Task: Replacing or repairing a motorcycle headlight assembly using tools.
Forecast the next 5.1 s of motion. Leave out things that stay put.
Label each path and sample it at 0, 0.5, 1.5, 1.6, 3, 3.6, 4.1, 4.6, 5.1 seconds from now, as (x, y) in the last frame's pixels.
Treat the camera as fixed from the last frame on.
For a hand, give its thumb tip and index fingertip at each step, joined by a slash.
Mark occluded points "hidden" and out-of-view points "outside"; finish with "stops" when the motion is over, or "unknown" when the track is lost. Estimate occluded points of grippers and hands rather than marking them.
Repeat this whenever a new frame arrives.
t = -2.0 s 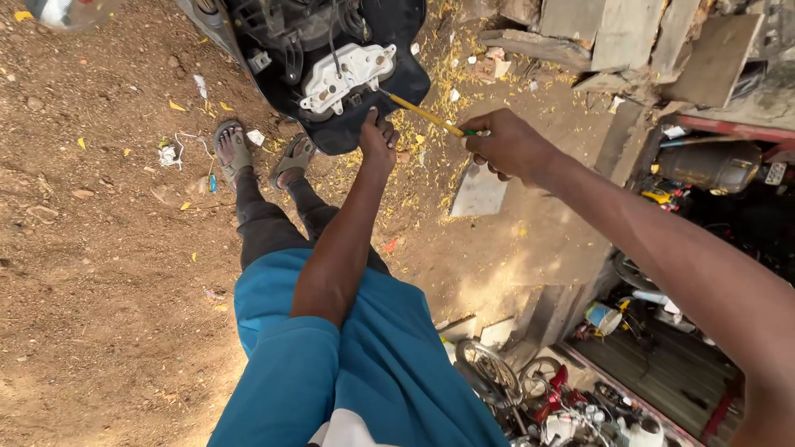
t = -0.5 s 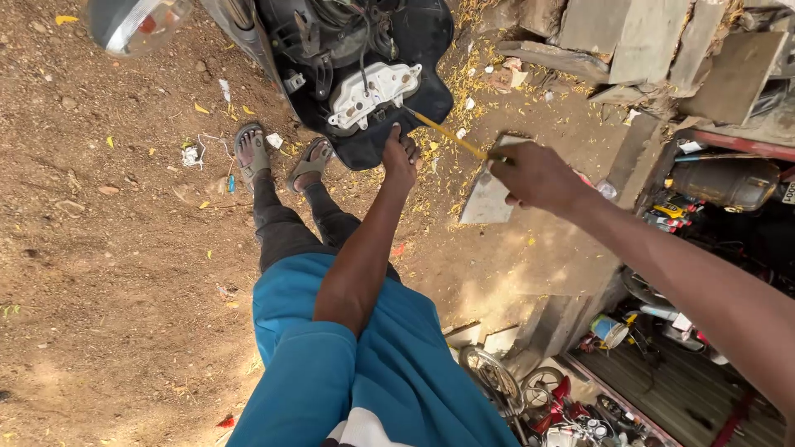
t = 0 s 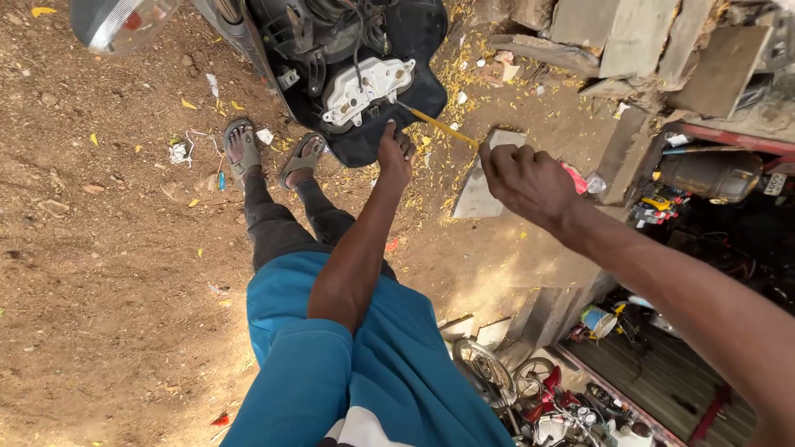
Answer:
screwdriver with green handle and yellow shaft: (463, 138) (469, 147) (474, 145) (472, 143) (471, 147) (471, 145) (471, 152) stops
right hand: (508, 172)/(499, 145) (495, 165)/(492, 171) (507, 167)/(511, 158) (502, 174)/(500, 156) (512, 184)/(498, 152) (509, 188)/(495, 158) (495, 181)/(484, 171) (499, 172)/(500, 154) (500, 168)/(505, 160)

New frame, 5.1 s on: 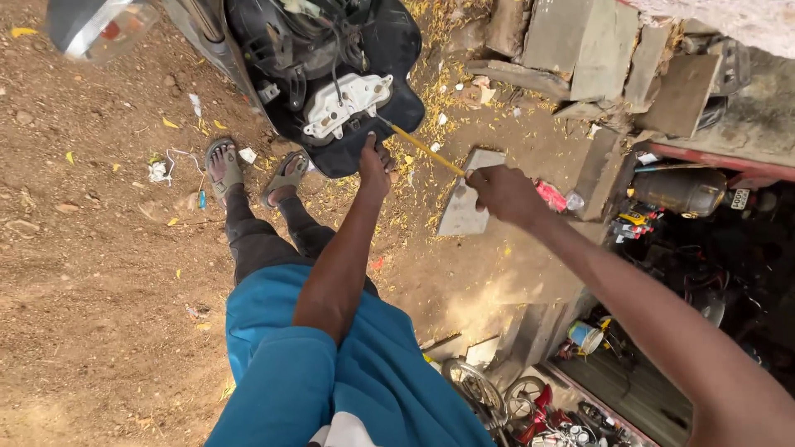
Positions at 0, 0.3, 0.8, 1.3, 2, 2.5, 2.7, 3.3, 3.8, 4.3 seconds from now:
screwdriver with green handle and yellow shaft: (447, 164) (445, 158) (444, 158) (444, 157) (443, 152) (436, 146) (433, 151) (438, 165) (440, 176) (428, 180)
left hand: (370, 134)/(373, 149) (369, 131)/(373, 148) (371, 131)/(373, 146) (367, 130)/(370, 146) (365, 131)/(367, 149) (398, 147)/(413, 156) (416, 130)/(428, 144) (413, 139)/(424, 149) (458, 199)/(461, 178) (446, 207)/(437, 193)
right hand: (473, 174)/(477, 166) (465, 179)/(473, 176) (468, 178)/(471, 196) (473, 167)/(487, 180) (467, 169)/(489, 178) (463, 164)/(467, 161) (462, 174)/(460, 167) (476, 199)/(497, 193) (472, 214)/(483, 190) (444, 223)/(455, 208)

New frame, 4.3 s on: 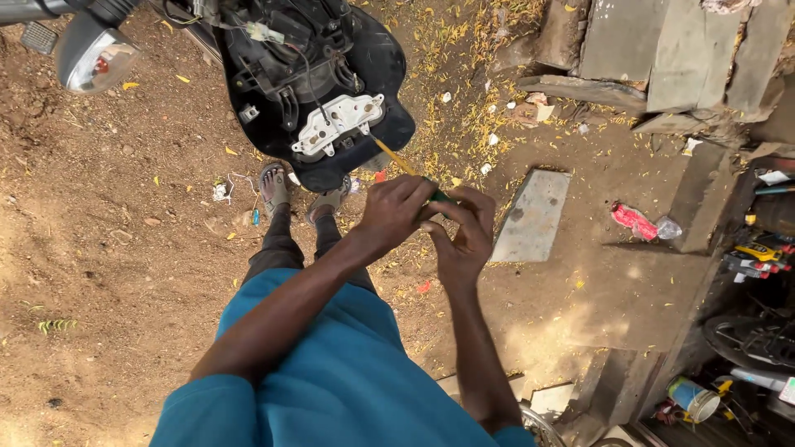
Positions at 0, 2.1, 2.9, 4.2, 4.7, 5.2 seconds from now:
screwdriver with green handle and yellow shaft: (416, 175) (419, 127) (480, 177) (488, 183) stops
left hand: (441, 206)/(431, 191) (365, 111)/(361, 110) (370, 90)/(371, 65) unknown
right hand: (428, 218)/(432, 202) (452, 150)/(454, 136) (514, 208)/(534, 197) (504, 210)/(518, 203) (505, 211)/(522, 203) (508, 215)/(524, 206)

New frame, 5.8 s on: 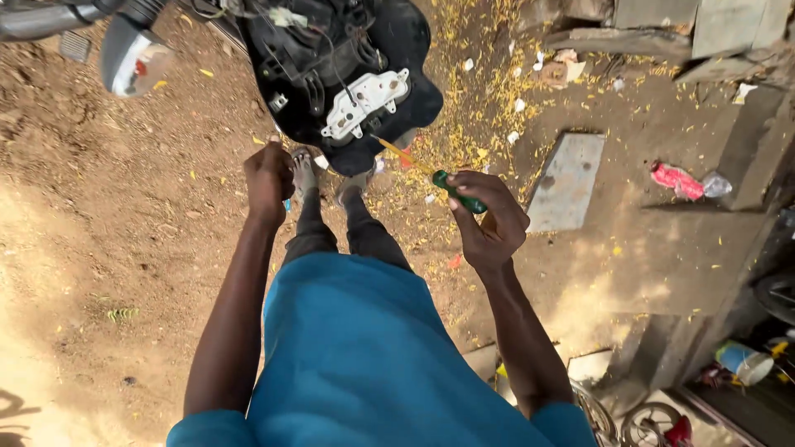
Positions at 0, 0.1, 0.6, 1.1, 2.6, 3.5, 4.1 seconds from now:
screwdriver with green handle and yellow shaft: (425, 171) (423, 171) (410, 164) (411, 157) (400, 164) (392, 164) (385, 176)
left hand: (275, 139)/(289, 164) (294, 144)/(302, 166) (345, 147)/(342, 162) (347, 144)/(346, 154) (346, 148)/(342, 154) (351, 151)/(347, 159) (351, 151)/(348, 158)
right hand: (450, 195)/(460, 186) (446, 196)/(456, 187) (432, 191)/(443, 181) (432, 185)/(442, 176) (433, 198)/(428, 199) (427, 195)/(422, 216) (417, 209)/(410, 211)

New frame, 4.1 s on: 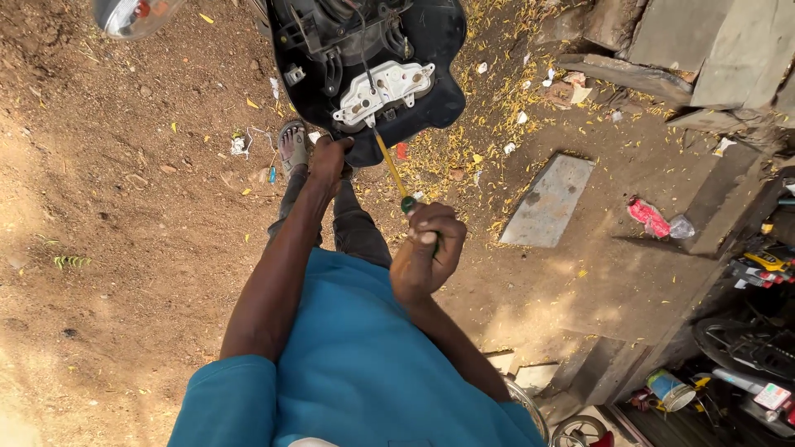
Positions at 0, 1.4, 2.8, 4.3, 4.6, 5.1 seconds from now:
screwdriver with green handle and yellow shaft: (401, 190) (414, 171) (409, 159) (424, 164) (434, 166) (442, 174)
left hand: (352, 139)/(347, 146) (346, 128)/(341, 134) (347, 128)/(344, 133) (362, 119)/(362, 125) (370, 112)/(368, 120) (378, 122)/(379, 126)
right hand: (432, 233)/(421, 230) (434, 201)/(434, 185) (425, 176)/(433, 172) (440, 188)/(445, 176) (463, 196)/(455, 185) (455, 195)/(459, 185)

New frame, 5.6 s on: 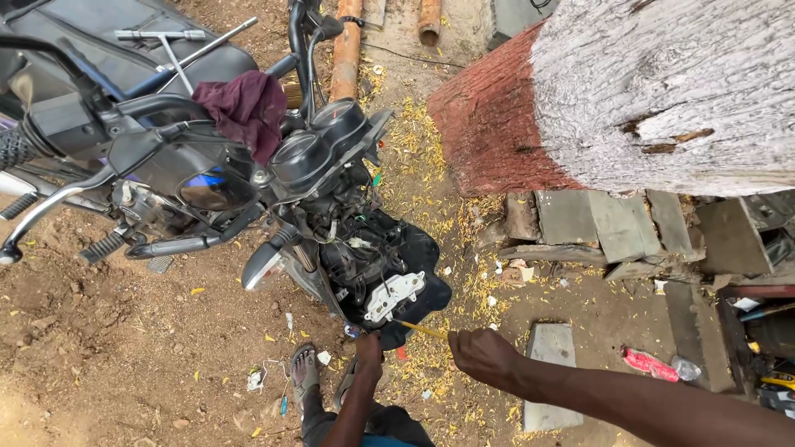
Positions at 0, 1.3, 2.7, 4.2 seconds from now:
right hand: (469, 348)/(467, 339) (461, 344)/(457, 351) (457, 349)/(454, 337) (452, 354)/(448, 344)

